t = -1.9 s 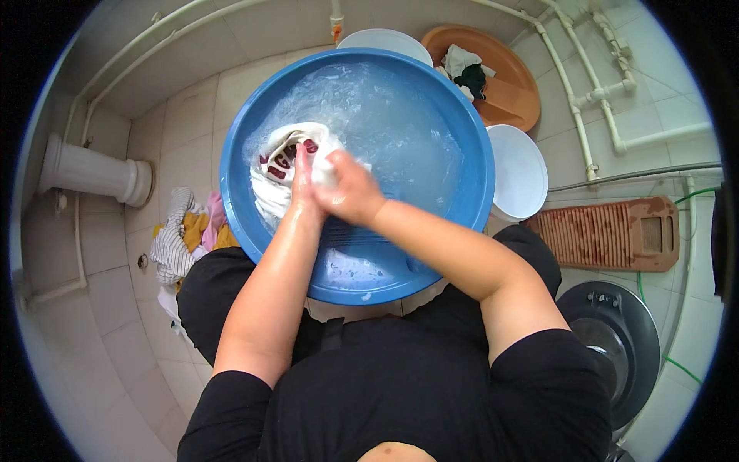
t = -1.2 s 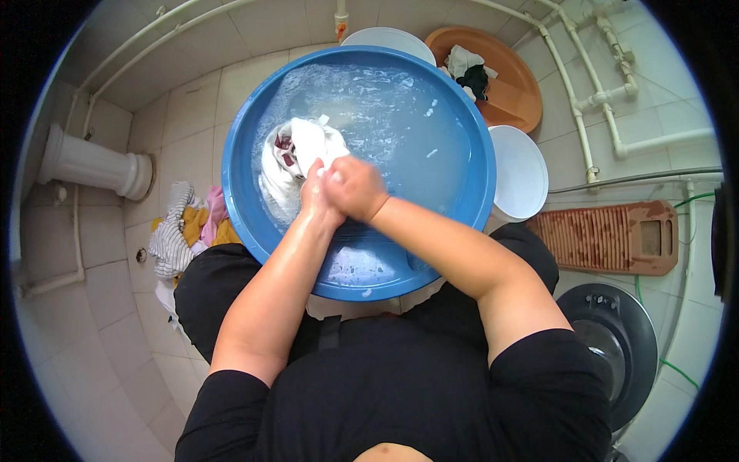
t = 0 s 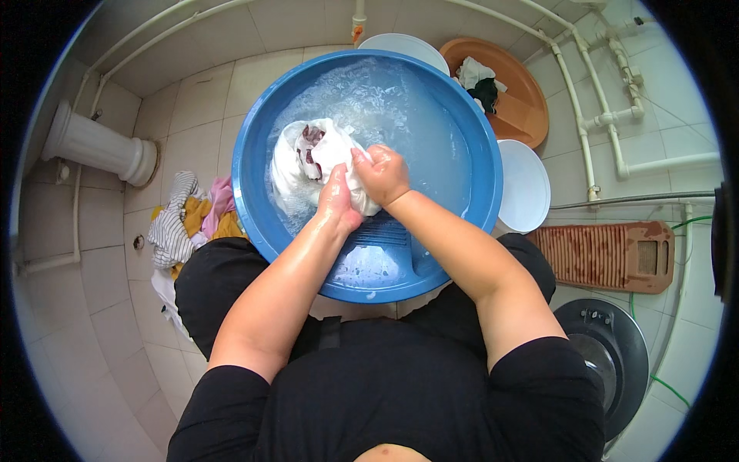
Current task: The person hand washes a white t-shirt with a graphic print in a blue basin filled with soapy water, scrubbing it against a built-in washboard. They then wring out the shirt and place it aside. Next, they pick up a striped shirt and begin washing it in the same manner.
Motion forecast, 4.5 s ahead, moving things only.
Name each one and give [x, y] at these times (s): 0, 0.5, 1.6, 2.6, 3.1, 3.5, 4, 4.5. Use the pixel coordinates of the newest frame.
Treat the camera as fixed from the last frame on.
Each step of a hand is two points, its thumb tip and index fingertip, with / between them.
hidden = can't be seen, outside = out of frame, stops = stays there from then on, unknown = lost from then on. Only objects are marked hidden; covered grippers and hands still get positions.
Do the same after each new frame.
white t-shirt with maroon print: [316, 162] [334, 160] [324, 156] [369, 168] [382, 130] [391, 108] [357, 142] [366, 146]
left hand: [343, 161]/[364, 159] [349, 152]/[367, 151] [337, 164]/[357, 165] [354, 187]/[344, 162] [365, 199]/[330, 140] [318, 137]/[317, 136] [369, 191]/[360, 156] [358, 181]/[343, 152]
right hand: [352, 158]/[365, 166] [393, 130]/[406, 131] [321, 209]/[326, 199] [417, 156]/[424, 159] [437, 55]/[423, 42] outside [411, 167]/[395, 130] [429, 165]/[428, 149]

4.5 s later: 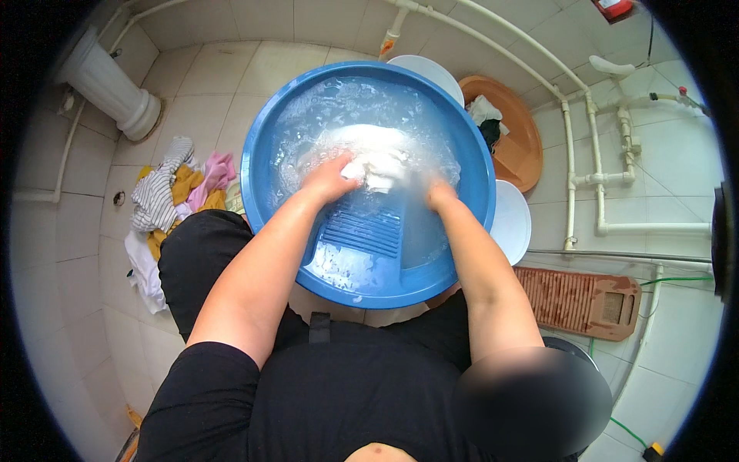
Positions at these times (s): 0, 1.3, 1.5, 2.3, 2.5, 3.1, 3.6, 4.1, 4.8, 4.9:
white t-shirt with maroon print: [372, 157] [349, 200] [336, 201] [338, 188] [338, 197] [340, 197] [327, 187] [381, 166] stops
left hand: [360, 188]/[350, 157] [359, 208]/[354, 173] [361, 225]/[367, 202] [364, 169]/[359, 168] [362, 197]/[359, 191] [361, 217]/[362, 205] [360, 178]/[350, 177] [324, 178]/[302, 147] [340, 182]/[323, 167] [338, 178]/[317, 161]
right hand: [425, 188]/[427, 173] [393, 188]/[387, 194] [368, 239]/[372, 244] [375, 179]/[380, 182] [375, 204]/[379, 203] [370, 224]/[378, 222] [368, 182]/[377, 189] [463, 152]/[456, 152] [412, 194]/[421, 189] [413, 178]/[424, 175]

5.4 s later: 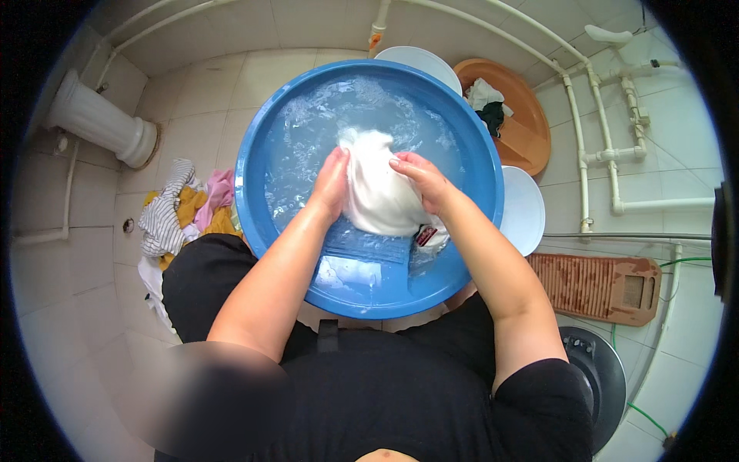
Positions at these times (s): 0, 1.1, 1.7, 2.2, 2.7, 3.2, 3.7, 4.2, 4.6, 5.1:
white t-shirt with maroon print: [379, 187] [372, 197] [383, 166] [366, 165] [390, 168] [381, 149] [401, 175] [379, 179] [369, 208] [367, 211]
left hand: [345, 150]/[351, 145] [336, 161]/[323, 165] [343, 172]/[340, 149] [340, 183]/[323, 176] [357, 194]/[346, 125] [337, 119]/[351, 116] [369, 151]/[393, 140] [342, 140]/[356, 134] [355, 169]/[359, 168] [356, 184]/[357, 180]
right hand: [391, 163]/[387, 158] [384, 164]/[387, 175] [429, 175]/[437, 156] [408, 182]/[413, 195] [423, 176]/[409, 143] [449, 167]/[438, 156] [484, 139]/[421, 125] [401, 166]/[390, 151] [378, 192]/[381, 187] [378, 189]/[380, 196]

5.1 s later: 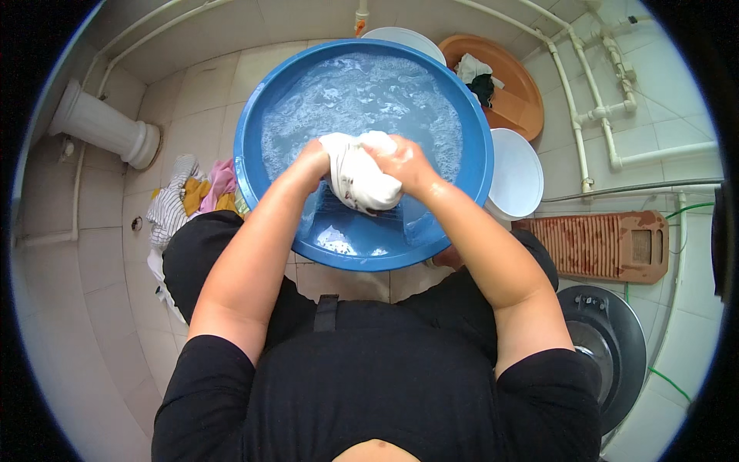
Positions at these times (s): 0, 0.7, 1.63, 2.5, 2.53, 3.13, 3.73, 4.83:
white t-shirt with maroon print: [360, 172] [371, 199] [378, 182] [397, 175] [398, 175] [391, 190] [382, 193] [372, 180]
left hand: [348, 148]/[350, 147] [361, 167]/[362, 170] [365, 163]/[357, 165] [374, 157]/[378, 143] [374, 158]/[377, 147] [346, 162]/[336, 148] [355, 171]/[356, 166] [327, 152]/[346, 146]
right hand: [367, 146]/[371, 156] [383, 161]/[388, 174] [391, 146]/[399, 149] [446, 138]/[432, 115] [446, 138]/[432, 115] [434, 156]/[419, 129] [414, 174]/[405, 157] [439, 130]/[440, 132]

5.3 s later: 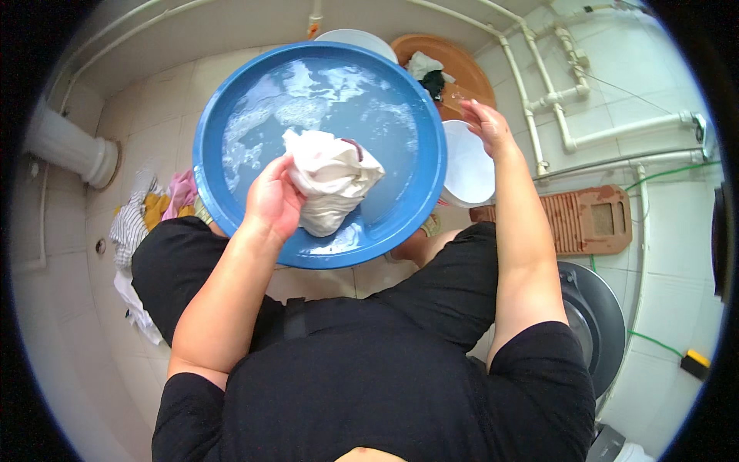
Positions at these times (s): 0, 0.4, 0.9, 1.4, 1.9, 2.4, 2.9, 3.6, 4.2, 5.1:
white t-shirt with maroon print: [331, 179] [332, 180] [330, 180] [326, 178] [344, 157] [334, 168] [321, 167] [340, 165] [323, 154] [315, 130]
left hand: [287, 154]/[306, 150] [283, 154]/[302, 150] [285, 154]/[303, 150] [305, 156]/[295, 131] [326, 180]/[313, 154] [300, 130]/[303, 134] [292, 136]/[310, 131] [283, 140]/[296, 138] [277, 125]/[301, 124] [335, 168]/[331, 174]
right hand: [470, 104]/[458, 108] [531, 150]/[520, 161] [457, 122]/[448, 122] [349, 152]/[347, 149] [370, 144]/[386, 141] [337, 124]/[338, 115] [288, 122]/[302, 129] [352, 140]/[358, 143] [314, 111]/[323, 114] [357, 85]/[349, 80]

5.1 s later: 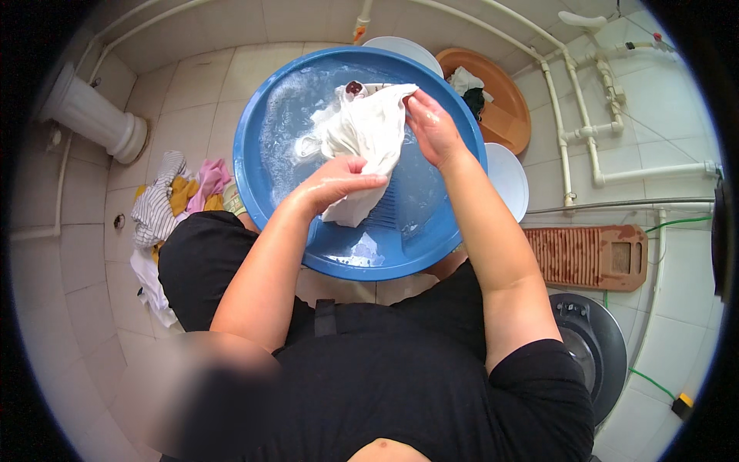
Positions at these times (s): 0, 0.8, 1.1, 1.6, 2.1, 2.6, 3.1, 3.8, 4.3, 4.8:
white t-shirt with maroon print: [364, 141] [392, 148] [398, 149] [378, 144] [365, 176] [355, 169] [360, 180] [355, 176] [358, 161] [353, 156]
left hand: [382, 184]/[375, 188] [356, 172]/[351, 160] [357, 193]/[352, 188] [224, 114]/[243, 107] [269, 184]/[255, 187] [311, 224]/[319, 211] [326, 226]/[323, 216] [305, 184]/[297, 166] [294, 163]/[289, 151] [322, 198]/[313, 196]
right hand: [409, 101]/[401, 94] [463, 139]/[455, 130] [482, 142]/[478, 128] [497, 142]/[493, 135] [450, 212]/[452, 215] [412, 232]/[401, 214] [419, 218]/[422, 216] [411, 177]/[413, 173] [436, 145]/[435, 140] [369, 198]/[369, 191]

